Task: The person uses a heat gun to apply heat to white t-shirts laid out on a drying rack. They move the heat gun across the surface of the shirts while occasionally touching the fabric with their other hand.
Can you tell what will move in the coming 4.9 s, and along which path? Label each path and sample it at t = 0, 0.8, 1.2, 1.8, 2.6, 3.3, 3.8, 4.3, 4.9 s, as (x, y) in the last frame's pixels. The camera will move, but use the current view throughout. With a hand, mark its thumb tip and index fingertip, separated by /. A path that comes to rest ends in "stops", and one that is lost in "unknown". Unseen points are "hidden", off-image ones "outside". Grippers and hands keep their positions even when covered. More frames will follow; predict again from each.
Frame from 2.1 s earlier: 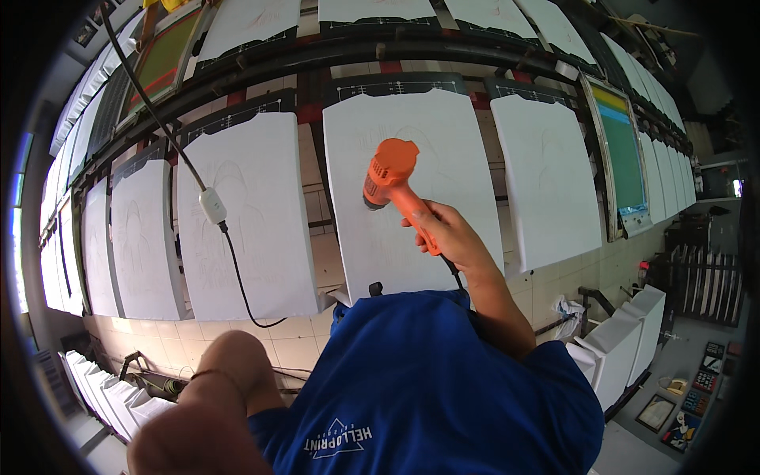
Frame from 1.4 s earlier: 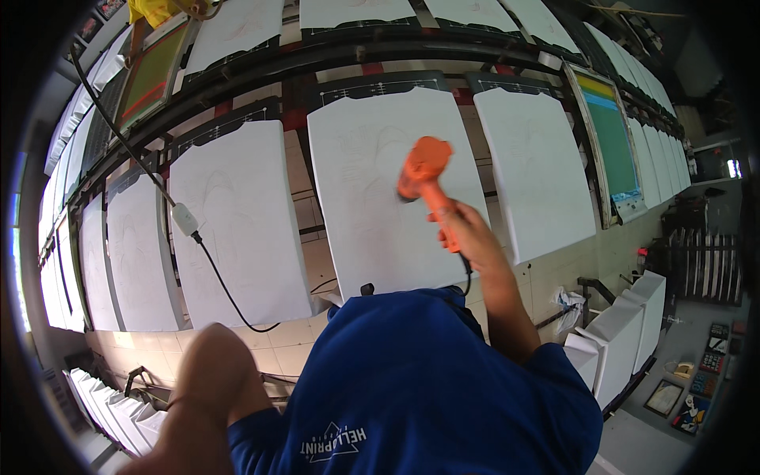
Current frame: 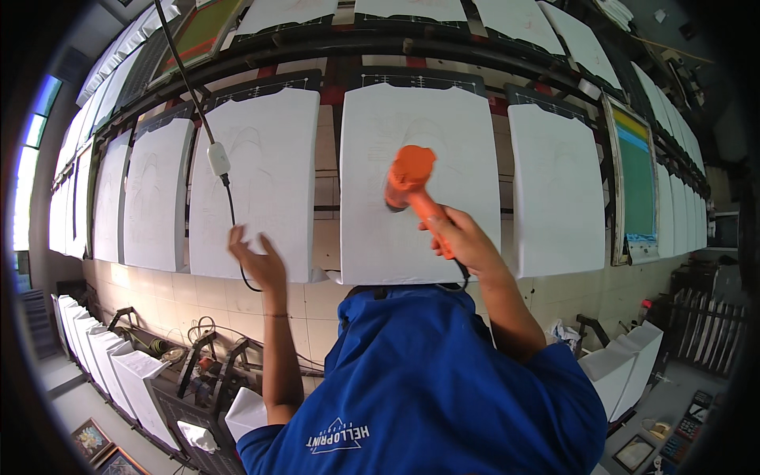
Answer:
orange heat gun: (412, 184) (408, 192) (371, 218) (387, 219) (431, 180) (446, 196) (465, 203) (480, 209) (503, 225)
left hand: (261, 235)/(241, 225) (248, 255)/(233, 255) stops
right hand: (432, 216)/(422, 214) (432, 223)/(422, 222) (400, 245)/(393, 244) (416, 247)/(410, 246) (452, 216)/(444, 212) (469, 229)/(458, 225) (485, 238)/(475, 236) (499, 242)/(487, 241) (520, 256)/(508, 252)

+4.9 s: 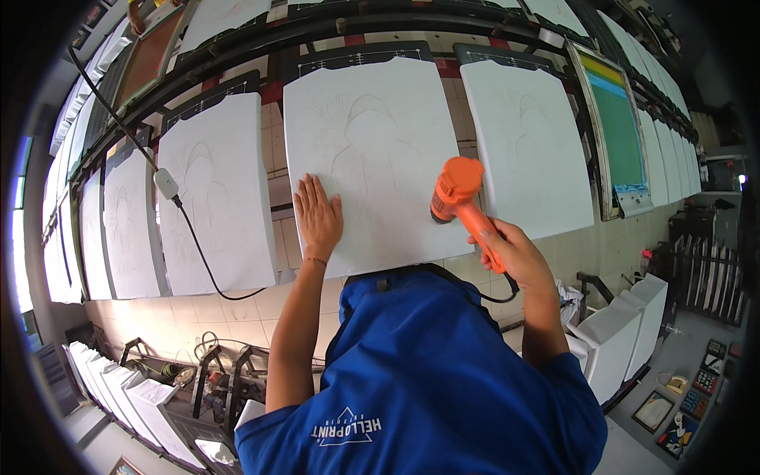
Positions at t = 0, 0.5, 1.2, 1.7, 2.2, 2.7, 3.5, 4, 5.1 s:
orange heat gun: (460, 196) (467, 193) (439, 163) (386, 141) (321, 140) (427, 166) (562, 65) (547, 69) (535, 72)
black power cord with white socket: (166, 184) (166, 184) (166, 184) (166, 184) (166, 184) (189, 193) (351, 126) (299, 135) (312, 125)
left hand: (336, 197)/(313, 177) (364, 216)/(354, 187) (362, 169)/(353, 143) (341, 209)/(327, 182) (268, 231)/(245, 215) (266, 266)/(266, 266) (410, 255)/(393, 248) (374, 218)/(347, 221) (399, 117)/(374, 107)
right hand: (482, 229)/(471, 224) (486, 227)/(476, 224) (458, 196)/(448, 195) (400, 179)/(393, 178) (340, 176)/(341, 180) (453, 207)/(437, 201) (570, 88)/(564, 99) (561, 92)/(557, 103) (555, 97)/(553, 108)

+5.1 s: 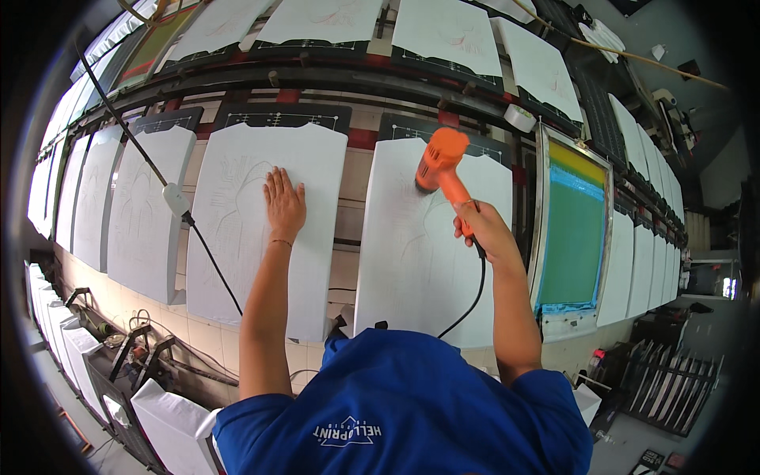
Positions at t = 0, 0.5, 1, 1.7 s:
orange heat gun: (443, 166) (444, 193) (422, 211) (471, 175)
left hand: (300, 187)/(281, 171) (337, 250)/(318, 227) (342, 254)/(326, 232) (341, 255)/(325, 232)
right hand: (456, 203)/(456, 214) (460, 236)/(458, 242) (448, 252)/(446, 259) (483, 213)/(479, 222)

